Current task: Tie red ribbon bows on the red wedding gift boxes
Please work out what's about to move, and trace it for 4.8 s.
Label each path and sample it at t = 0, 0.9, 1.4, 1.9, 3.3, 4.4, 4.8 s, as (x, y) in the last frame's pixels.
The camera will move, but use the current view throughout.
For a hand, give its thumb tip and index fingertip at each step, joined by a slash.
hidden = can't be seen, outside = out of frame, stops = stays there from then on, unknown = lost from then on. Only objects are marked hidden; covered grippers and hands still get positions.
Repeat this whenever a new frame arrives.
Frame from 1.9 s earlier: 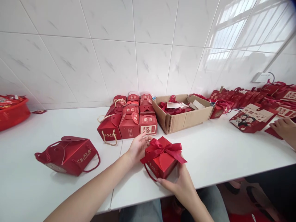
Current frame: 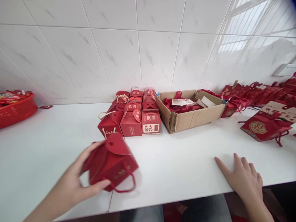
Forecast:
red gift box with cord handles: (111, 162) (164, 147) (163, 146) (163, 147) (167, 143) (163, 144) (163, 142)
red satin ribbon: hidden hidden hidden hidden (202, 130) (171, 136) (165, 130)
left hand: (107, 172)/(100, 142) (156, 153)/(153, 135) (146, 135)/(147, 130) (143, 134)/(146, 132) (164, 144)/(162, 139) (163, 137)/(165, 139) (155, 127)/(156, 130)
right hand: (217, 157)/(235, 154) (196, 101)/(197, 103) (187, 104)/(189, 109) (192, 113)/(190, 114) (188, 116)/(184, 121) (165, 136)/(160, 133) (164, 141)/(151, 119)

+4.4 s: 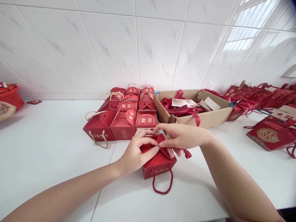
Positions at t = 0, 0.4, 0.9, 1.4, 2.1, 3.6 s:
red satin ribbon: (169, 147) (162, 139) (192, 126) (184, 149) (172, 153) (173, 162)
left hand: (159, 147)/(161, 149) (149, 135)/(150, 140) (159, 159)/(148, 149) (149, 146)/(149, 139) (144, 145)/(147, 139) (150, 139)/(144, 147)
right hand: (161, 147)/(156, 141) (160, 155)/(146, 124) (216, 105)/(194, 117) (193, 118)/(197, 132) (161, 136)/(168, 144) (157, 140)/(163, 148)

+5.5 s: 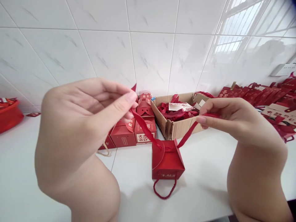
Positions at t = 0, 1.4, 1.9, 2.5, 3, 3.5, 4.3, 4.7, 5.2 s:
red gift box with cord handles: (167, 161) (167, 161) (167, 161) (165, 166) (166, 166) (166, 167) (160, 171) stops
red satin ribbon: (167, 148) (166, 151) (175, 152) (178, 152) (178, 153) (177, 154) (176, 154) (173, 159) (166, 160)
right hand: (198, 121)/(202, 123) (180, 158)/(177, 151) (186, 152)/(189, 158) (190, 154)/(202, 156) (185, 156)/(188, 159) (191, 155)/(199, 153) (197, 210)/(189, 215) outside (247, 121)/(250, 129)

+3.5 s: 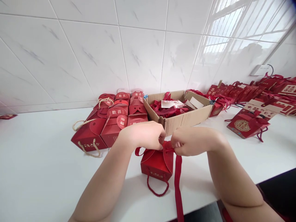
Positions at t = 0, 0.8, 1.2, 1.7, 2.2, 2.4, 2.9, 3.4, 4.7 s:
red gift box with cord handles: (157, 162) (151, 166) (151, 166) (151, 166) (145, 171) (140, 169) (146, 172) (146, 172) (152, 169)
red satin ribbon: (168, 149) (168, 150) (164, 155) (156, 154) (146, 154) (140, 152) (143, 159) (142, 160) (149, 154)
right hand: (181, 149)/(188, 147) (188, 201)/(181, 207) (190, 217)/(178, 219) (227, 114)/(230, 120) (196, 78)/(191, 82) (196, 75)/(187, 88) (188, 78)/(182, 90) (175, 84)/(168, 95) (199, 70)/(193, 81)

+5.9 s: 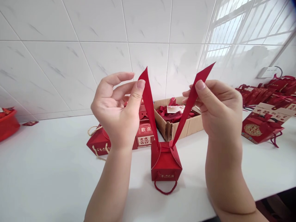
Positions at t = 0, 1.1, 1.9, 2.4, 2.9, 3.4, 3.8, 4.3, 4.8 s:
red satin ribbon: (166, 149) (178, 118) (169, 120) (167, 116) (170, 117) (169, 118) (166, 118) (167, 133) (166, 152)
left hand: (145, 82)/(135, 80) (179, 103)/(172, 105) (157, 113)/(167, 114) (167, 112)/(166, 110) (164, 107)/(165, 105) (163, 112)/(162, 109) (155, 110)/(147, 101) (126, 127)/(121, 118) (110, 160)/(109, 155)
right hand: (200, 83)/(192, 91) (176, 96)/(169, 101) (177, 109)/(165, 113) (174, 109)/(165, 112) (172, 106)/(167, 109) (167, 108)/(169, 115) (178, 102)/(171, 109) (210, 123)/(207, 124) (223, 156)/(225, 159)

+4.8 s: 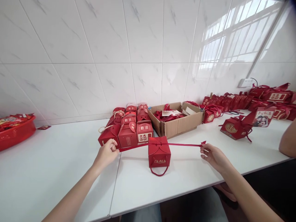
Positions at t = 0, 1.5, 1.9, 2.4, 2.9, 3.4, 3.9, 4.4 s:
left hand: (116, 152)/(115, 148) (154, 143)/(149, 144) (162, 139)/(161, 139) (155, 138)/(152, 139) (153, 143)/(146, 151) (160, 133)/(162, 130) (159, 144)/(156, 146) (159, 145)/(159, 145)
right hand: (202, 145)/(204, 148) (174, 148)/(170, 148) (166, 144)/(164, 141) (162, 143)/(161, 145) (163, 145)/(160, 147) (160, 145)/(166, 154) (161, 144)/(168, 141) (160, 147)/(159, 145)

